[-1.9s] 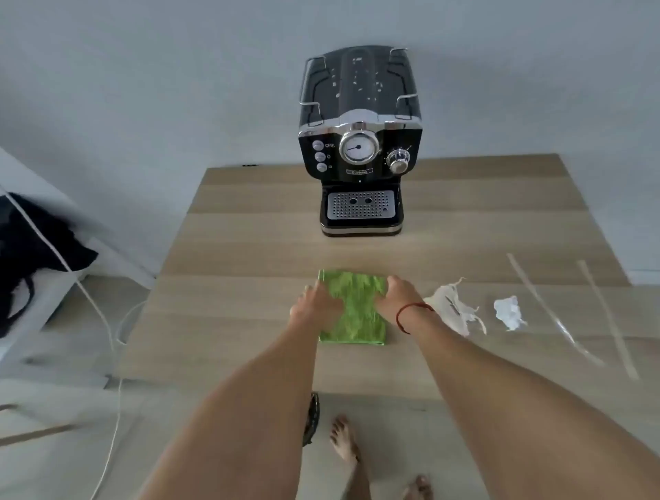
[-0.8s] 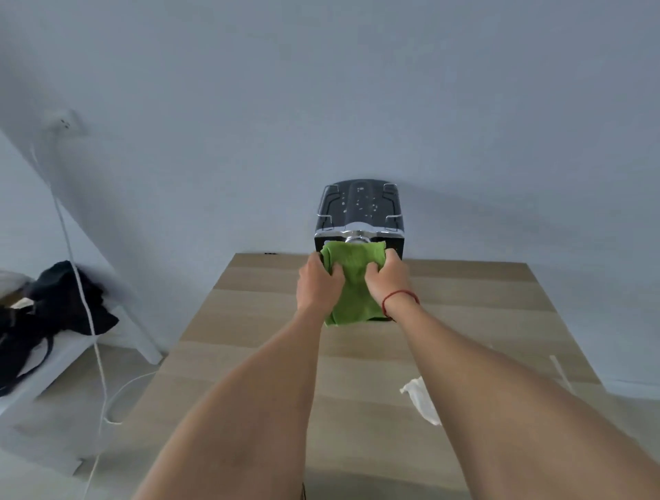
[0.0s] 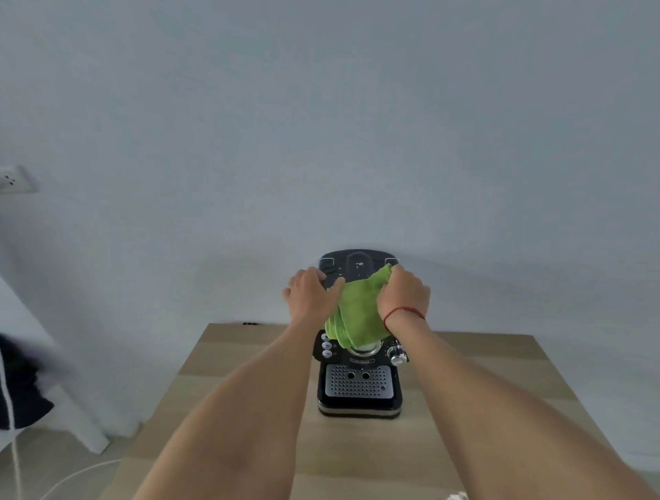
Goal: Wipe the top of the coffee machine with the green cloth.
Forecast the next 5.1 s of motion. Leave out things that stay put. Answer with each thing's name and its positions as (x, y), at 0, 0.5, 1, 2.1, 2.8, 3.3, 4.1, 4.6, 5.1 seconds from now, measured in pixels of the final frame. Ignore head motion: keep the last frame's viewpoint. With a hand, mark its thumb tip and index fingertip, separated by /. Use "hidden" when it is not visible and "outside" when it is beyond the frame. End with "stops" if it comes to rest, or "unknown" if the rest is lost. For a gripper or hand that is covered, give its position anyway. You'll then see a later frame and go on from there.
green cloth: (360, 309) (364, 312) (366, 291) (366, 292) (359, 262) (365, 281) (371, 284) (362, 275) (356, 262)
left hand: (339, 275)/(323, 278) (318, 265)/(306, 271) (321, 265)/(317, 274) (318, 260)/(315, 271) (317, 260)/(313, 270) (317, 261)/(313, 274) (317, 262)/(314, 275) (319, 260)/(315, 275) (316, 261)/(316, 269)
right hand: (396, 284)/(394, 273) (339, 295)/(360, 274) (374, 273)/(367, 258) (362, 271)/(360, 262) (350, 247)/(346, 247) (353, 267)/(358, 253) (363, 268)/(380, 263) (351, 260)/(356, 255) (345, 253)/(350, 261)

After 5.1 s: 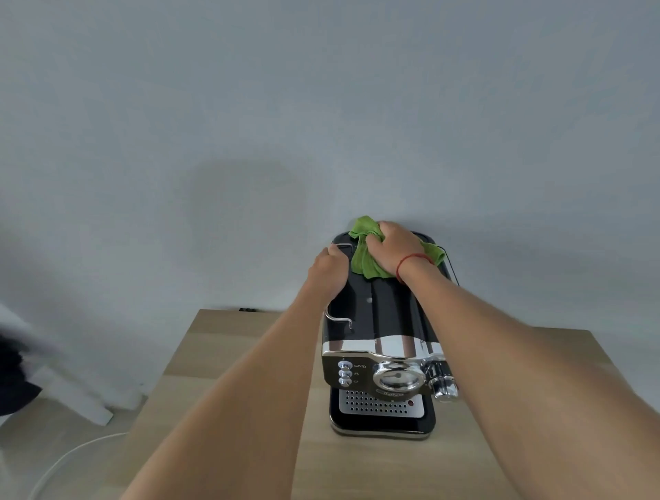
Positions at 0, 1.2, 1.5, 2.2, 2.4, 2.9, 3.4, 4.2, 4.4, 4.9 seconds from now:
green cloth: (384, 249) (389, 257) (399, 288) (401, 277) (397, 291) (387, 253) (390, 280) (389, 280) (378, 271) (382, 245)
left hand: (329, 248)/(328, 256) (332, 250)/(332, 259) (332, 252)/(332, 261) (331, 251)/(331, 260) (332, 252)/(332, 260) (332, 249)/(333, 259) (332, 250)/(332, 259) (416, 271)/(395, 244) (411, 260)/(397, 235) (404, 235)/(394, 221)
right hand: (369, 237)/(374, 246) (378, 244)/(379, 245) (385, 271)/(421, 255) (391, 260)/(428, 248) (386, 273)/(407, 254) (382, 234)/(385, 238) (383, 253)/(391, 243) (448, 253)/(443, 238) (440, 263)/(443, 235) (442, 276)/(443, 253)

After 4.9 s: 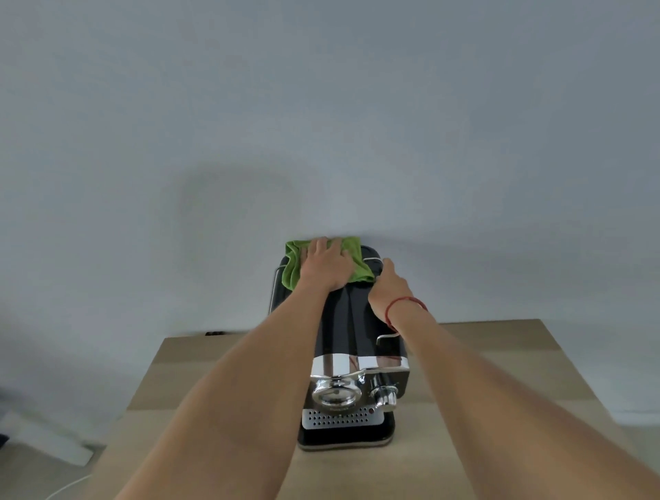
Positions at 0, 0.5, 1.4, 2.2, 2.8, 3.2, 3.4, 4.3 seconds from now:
green cloth: (326, 262) (320, 312) (319, 301) (317, 307) (330, 332) (316, 377) (308, 375) (322, 280)
left hand: (344, 251)/(338, 237) (346, 305)/(325, 275) (341, 290)/(321, 265) (341, 298)/(316, 273) (368, 334)/(363, 299) (350, 380)/(337, 339) (326, 374)/(319, 347) (348, 270)/(344, 252)
right hand: (381, 287)/(383, 264) (379, 291)/(384, 267) (374, 290)/(381, 257) (382, 288)/(388, 281) (395, 284)/(385, 294) (392, 290)/(388, 298) (394, 292)/(387, 296) (392, 286)/(379, 300)

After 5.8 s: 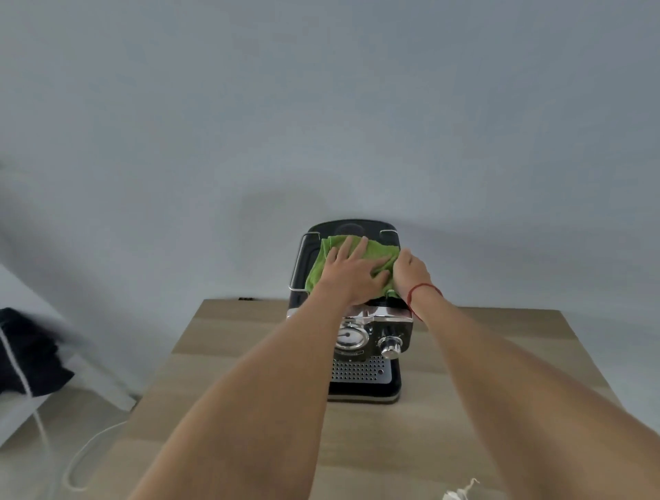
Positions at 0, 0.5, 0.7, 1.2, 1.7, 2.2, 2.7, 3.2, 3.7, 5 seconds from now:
green cloth: (352, 266) (352, 249) (348, 255) (330, 249) (342, 281) (313, 333) (309, 330) (350, 317) (351, 271) (346, 276)
left hand: (388, 270)/(389, 251) (382, 247)/(373, 232) (379, 252)/(365, 232) (347, 239)/(305, 238) (370, 277)/(361, 248) (335, 329)/(332, 294) (330, 334)/(324, 310) (379, 292)/(374, 268) (389, 264)/(364, 237) (374, 269)/(357, 242)
right hand: (410, 250)/(395, 262) (410, 253)/(395, 265) (410, 251)/(398, 263) (409, 250)/(398, 262) (404, 246)/(397, 250) (373, 253)/(374, 275) (371, 251)/(376, 265) (402, 250)/(395, 256) (410, 254)/(395, 272) (408, 250)/(406, 271)

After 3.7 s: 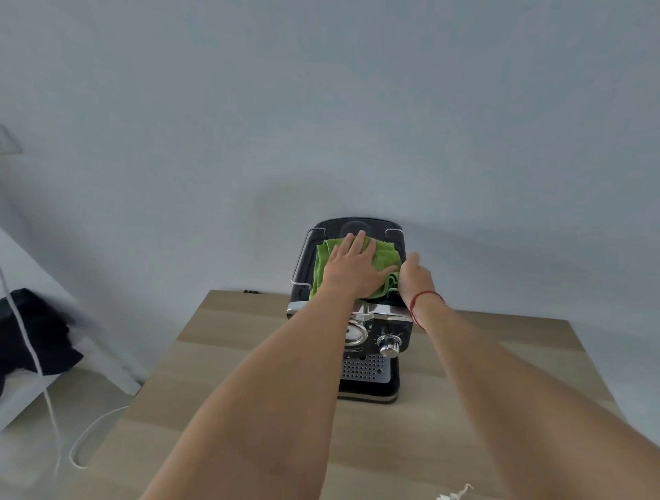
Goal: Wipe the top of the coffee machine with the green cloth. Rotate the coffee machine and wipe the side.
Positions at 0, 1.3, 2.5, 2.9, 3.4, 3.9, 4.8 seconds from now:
green cloth: (355, 268) (347, 271) (359, 273) (361, 276) (358, 271) (334, 413) outside
left hand: (393, 263)/(370, 235) (378, 267)/(363, 239) (335, 252)/(326, 254) (351, 259)/(319, 249) (339, 259)/(322, 262) (309, 416)/(301, 418) (314, 332)/(287, 328)
right hand: (416, 254)/(400, 271) (413, 250)/(411, 271) (367, 250)/(385, 272) (371, 275)/(396, 271) (367, 271)/(378, 266) (337, 428)/(345, 415) (414, 354)/(406, 353)

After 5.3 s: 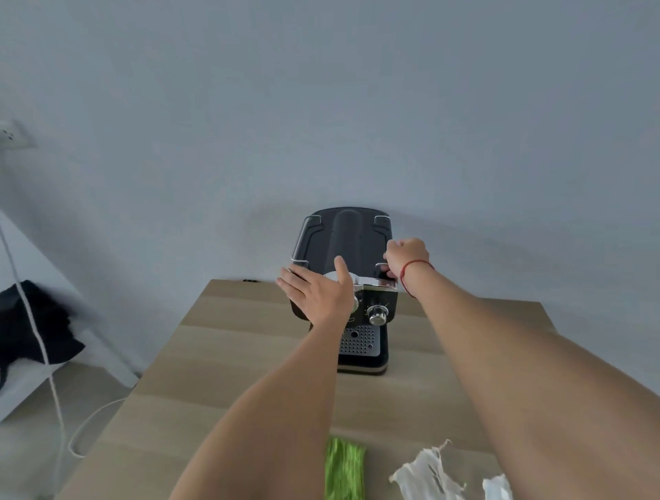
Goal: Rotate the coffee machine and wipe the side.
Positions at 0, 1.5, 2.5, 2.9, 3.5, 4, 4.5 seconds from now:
green cloth: (338, 471) (338, 471) (338, 471) (338, 471) (338, 471) (338, 471) (334, 489)
black coffee machine: (345, 286) (352, 286) (340, 280) (338, 278) (333, 271) stops
left hand: (336, 259)/(286, 269) (321, 244)/(289, 240) (328, 236)/(300, 234) (323, 231)/(311, 239) (308, 224)/(303, 236) (313, 364)/(297, 347) (308, 486)/(297, 486)
right hand: (393, 246)/(386, 255) (407, 231)/(399, 237) (379, 232)/(392, 240) (378, 236)/(378, 255) (361, 234)/(357, 255) (359, 375)/(362, 372) (337, 488)/(352, 488)

